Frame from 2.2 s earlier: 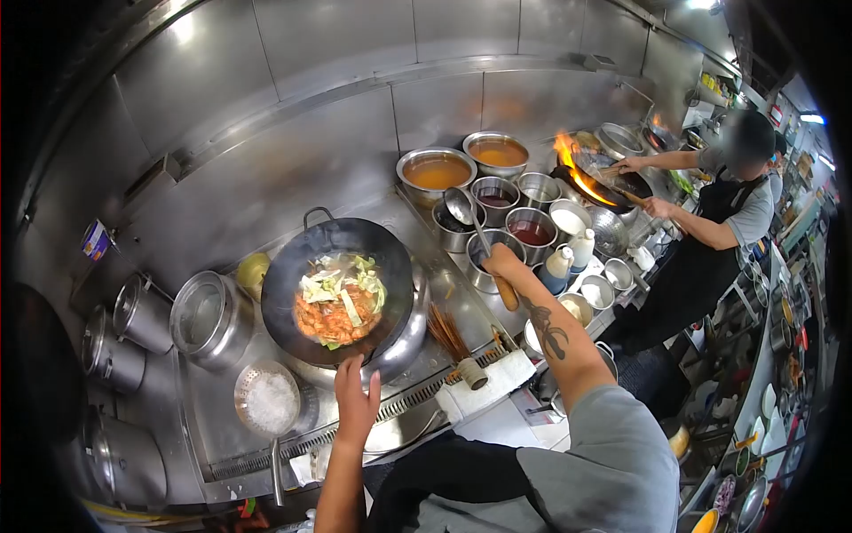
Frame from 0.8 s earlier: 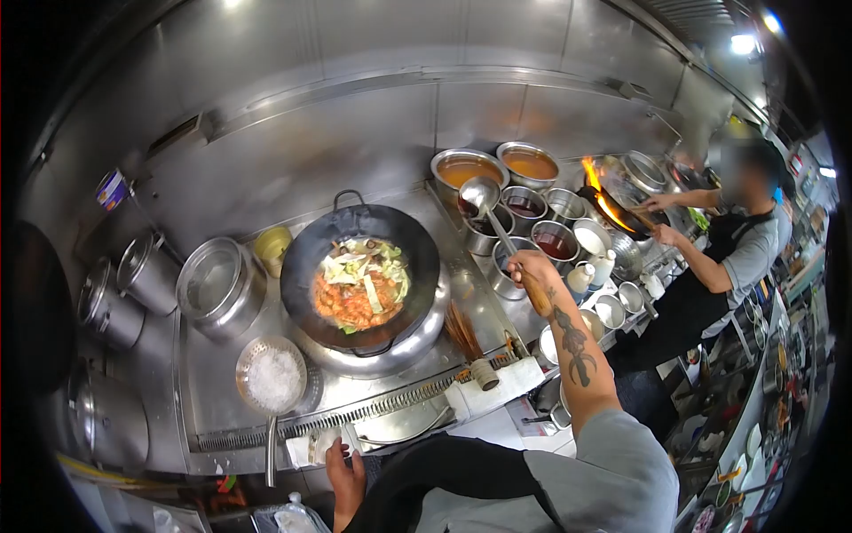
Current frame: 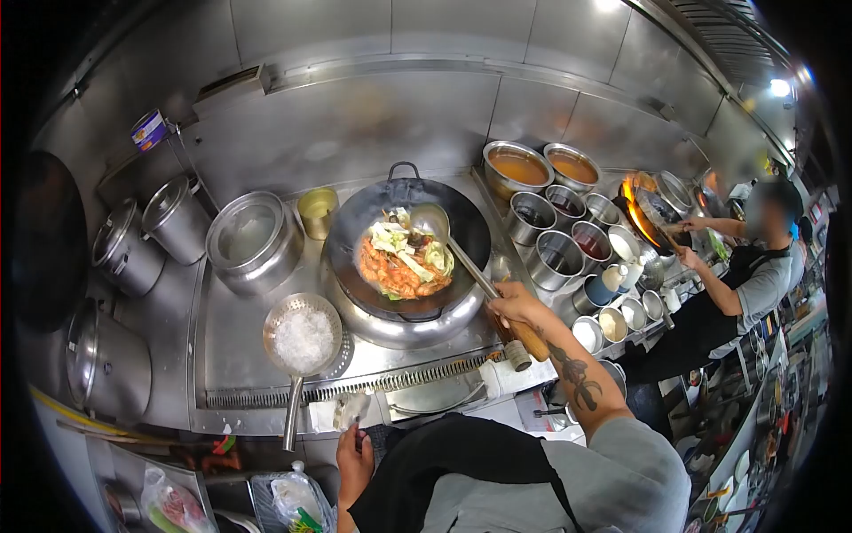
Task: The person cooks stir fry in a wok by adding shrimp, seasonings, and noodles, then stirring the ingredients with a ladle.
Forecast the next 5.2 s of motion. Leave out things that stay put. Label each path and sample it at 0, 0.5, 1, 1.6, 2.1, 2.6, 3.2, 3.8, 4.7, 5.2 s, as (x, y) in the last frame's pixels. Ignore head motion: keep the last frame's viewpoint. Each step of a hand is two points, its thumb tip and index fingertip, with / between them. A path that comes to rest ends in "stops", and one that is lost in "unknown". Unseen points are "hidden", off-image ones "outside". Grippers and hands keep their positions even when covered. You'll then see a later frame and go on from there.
steel ladle with wooden handle: (474, 272) (479, 271) (572, 277) (584, 290) (588, 284) (592, 282) (600, 284) (599, 284) (554, 256) (584, 289)
left hand: (366, 440)/(357, 427) (375, 429)/(367, 411) (385, 426)/(381, 409) (407, 421)/(405, 407) (407, 422)/(405, 409) (404, 428)/(401, 416) (406, 427)/(403, 417) (403, 427)/(401, 420) (400, 435)/(399, 427) (402, 437)/(400, 431)
right hand: (492, 304)/(489, 303) (501, 314)/(500, 298) (569, 317)/(570, 310) (585, 315)/(584, 319) (588, 310)/(588, 314) (596, 303)/(596, 310) (602, 307)/(601, 312) (602, 307)/(601, 313) (565, 297)/(559, 293) (583, 311)/(585, 315)

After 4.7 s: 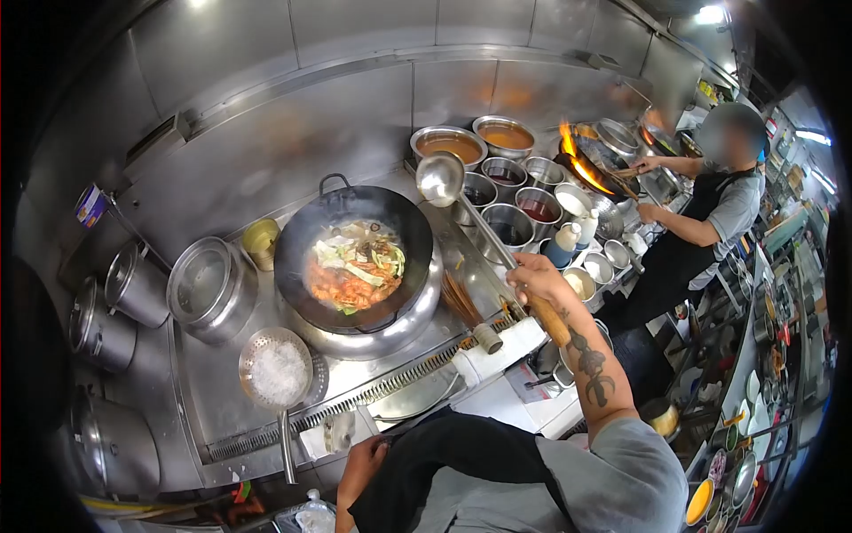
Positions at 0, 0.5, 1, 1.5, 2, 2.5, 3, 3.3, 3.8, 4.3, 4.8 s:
steel ladle with wooden handle: (490, 236) (539, 257) (549, 250) (546, 250) (470, 259) (471, 288) (627, 296) (692, 324) (689, 397) (689, 402) (691, 380)
half-full plastic sauce bottle: (584, 231) (584, 231) (584, 231) (584, 231) (584, 231) (584, 231) (584, 231) (584, 231) (583, 226) (588, 223) (616, 169)
left hand: (386, 446)/(384, 438) (388, 447)/(386, 442) (388, 444)/(387, 440) (379, 448)/(380, 442) (372, 456)/(372, 448) (414, 462)/(415, 455) (519, 427)/(519, 417) (600, 310)/(594, 297) (593, 236)/(566, 216) (597, 234)/(580, 215) (633, 172)/(610, 147)
right hand: (511, 274)/(504, 272) (540, 280)/(544, 284) (554, 268)/(555, 275) (553, 270)/(554, 277) (493, 282)/(496, 285) (482, 323)/(477, 302) (603, 318)/(585, 310) (674, 386)/(666, 368) (652, 447)/(655, 434) (652, 451)/(655, 438) (660, 438)/(661, 423)

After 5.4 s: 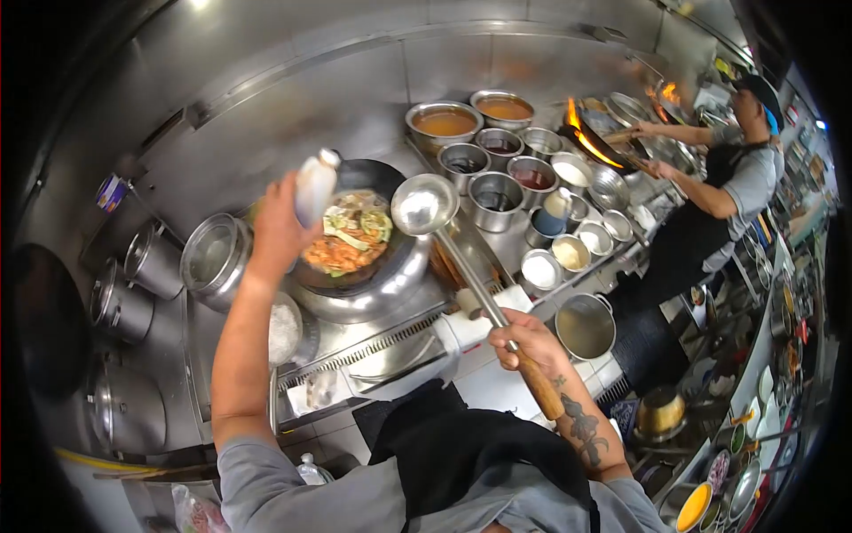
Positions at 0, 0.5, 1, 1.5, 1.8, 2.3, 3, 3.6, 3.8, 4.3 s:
steel ladle with wooden handle: (474, 284) (348, 271) (364, 266) (350, 264) (347, 259) (378, 241) (419, 216) stops
half-full plastic sauce bottle: (313, 191) (260, 255) (262, 244) (262, 238) (263, 234) (279, 211) (549, 137) (587, 182) (585, 191) (577, 197)
left hand: (318, 220)/(298, 175) (269, 259)/(277, 230) (273, 244)/(281, 220) (276, 239)/(283, 216) (278, 235)/(284, 213) (289, 202)/(266, 186) (562, 135)/(548, 109) (594, 186)/(585, 162) (588, 196)/(583, 174) (549, 188)/(545, 181)
right hand: (499, 335)/(487, 320) (383, 315)/(378, 310) (386, 305)/(389, 301) (376, 298)/(376, 299) (371, 283)/(372, 286) (402, 276)/(402, 262) (543, 356)/(554, 332) (543, 498)/(564, 500) (545, 493)/(565, 496) (564, 481)/(586, 479)

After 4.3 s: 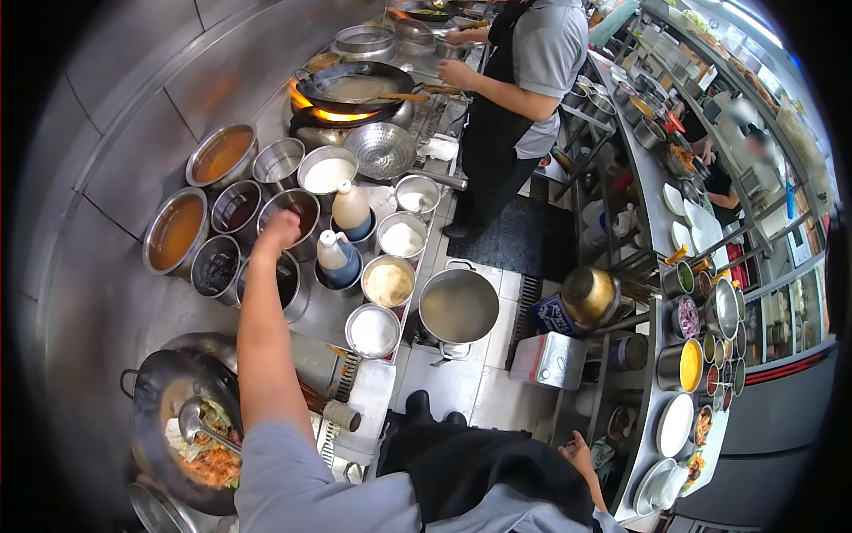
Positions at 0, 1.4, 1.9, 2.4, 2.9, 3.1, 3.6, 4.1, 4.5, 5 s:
steel ladle with wooden handle: (229, 444) (229, 444) (247, 485) outside outside outside outside (249, 503) (240, 496) (240, 496)
nearly full dark sauce bottle: (337, 259) (153, 484) outside (178, 531) (180, 527) (180, 527) outside (166, 439) (289, 266) (334, 261)
left hand: (310, 231)/(303, 221) (145, 492)/(118, 475) outside (189, 527)/(160, 515) (189, 524)/(161, 509) (193, 523)/(161, 510) outside/(139, 527) (167, 439)/(130, 417) (303, 259)/(261, 240) (347, 268)/(303, 251)
right hand: (557, 451)/(574, 431) (416, 456)/(397, 432) (298, 479)/(286, 465) outside outside outside (270, 528)/(267, 524) (310, 488)/(290, 469) (462, 446)/(456, 419) (433, 451)/(423, 427)

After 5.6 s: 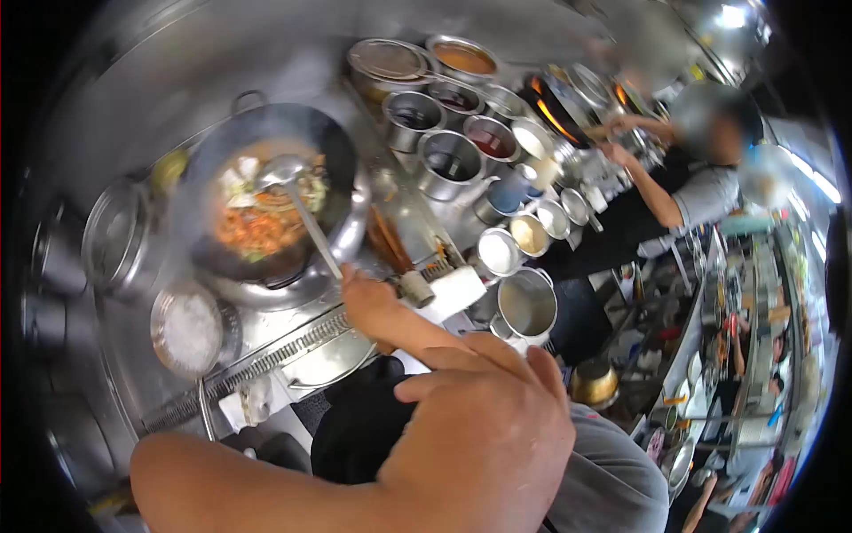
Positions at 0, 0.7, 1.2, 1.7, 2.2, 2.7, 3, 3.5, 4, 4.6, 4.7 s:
steel ladle with wooden handle: (321, 244) (282, 263) (284, 255) (309, 253) (345, 249) (181, 313) (127, 379) (180, 325) (286, 276) (284, 240) (247, 252)
perforated steel strainer: (188, 330) (188, 330) (188, 330) (188, 330) (188, 330) (185, 343) (142, 332) (158, 262) (120, 152) (161, 338) (175, 335)
clump of white glass noodles: (192, 332) (192, 332) (192, 332) (192, 332) (192, 332) (187, 347) (142, 342) (154, 289) (218, 218) (222, 222) (223, 213)
left hand: (467, 438)/(491, 381) (289, 294)/(280, 291) (302, 278)/(296, 280) (300, 284)/(298, 286) (279, 301)/(265, 284) (223, 403)/(223, 408) (205, 427)/(199, 416) (195, 363)/(192, 362) (150, 279)/(139, 268) (203, 413)/(200, 407) (212, 408)/(211, 401)
right hand: (354, 298)/(355, 277) (342, 290)/(346, 286) (338, 274)/(338, 264) (377, 288)/(375, 263) (392, 287)/(390, 272) (280, 356)/(270, 334) (214, 376)/(205, 362) (270, 348)/(261, 325) (371, 325)/(368, 290) (352, 258)/(344, 240) (311, 264)/(301, 243)

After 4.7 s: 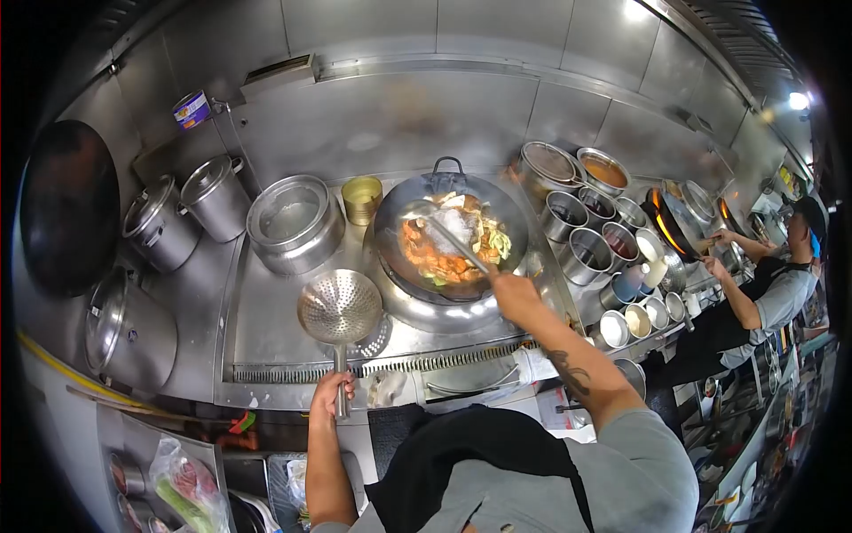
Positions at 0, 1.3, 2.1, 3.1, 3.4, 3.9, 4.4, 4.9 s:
steel ladle with wooden handle: (473, 257) (507, 272) (530, 266) (526, 268) (508, 262) (504, 273) (532, 272) (580, 317)
left hand: (348, 375)/(348, 370) (357, 373)/(342, 355) (488, 300)/(478, 306) (482, 301)/(470, 307) (485, 296)/(474, 303) (482, 302)/(471, 307) (479, 303)/(469, 307) (479, 300)/(472, 300)
right hand: (500, 287)/(496, 271) (532, 307)/(528, 294) (538, 292)/(537, 285) (536, 294)/(535, 282) (513, 291)/(514, 291) (516, 305)/(514, 296) (541, 311)/(542, 294) (578, 346)/(584, 331)

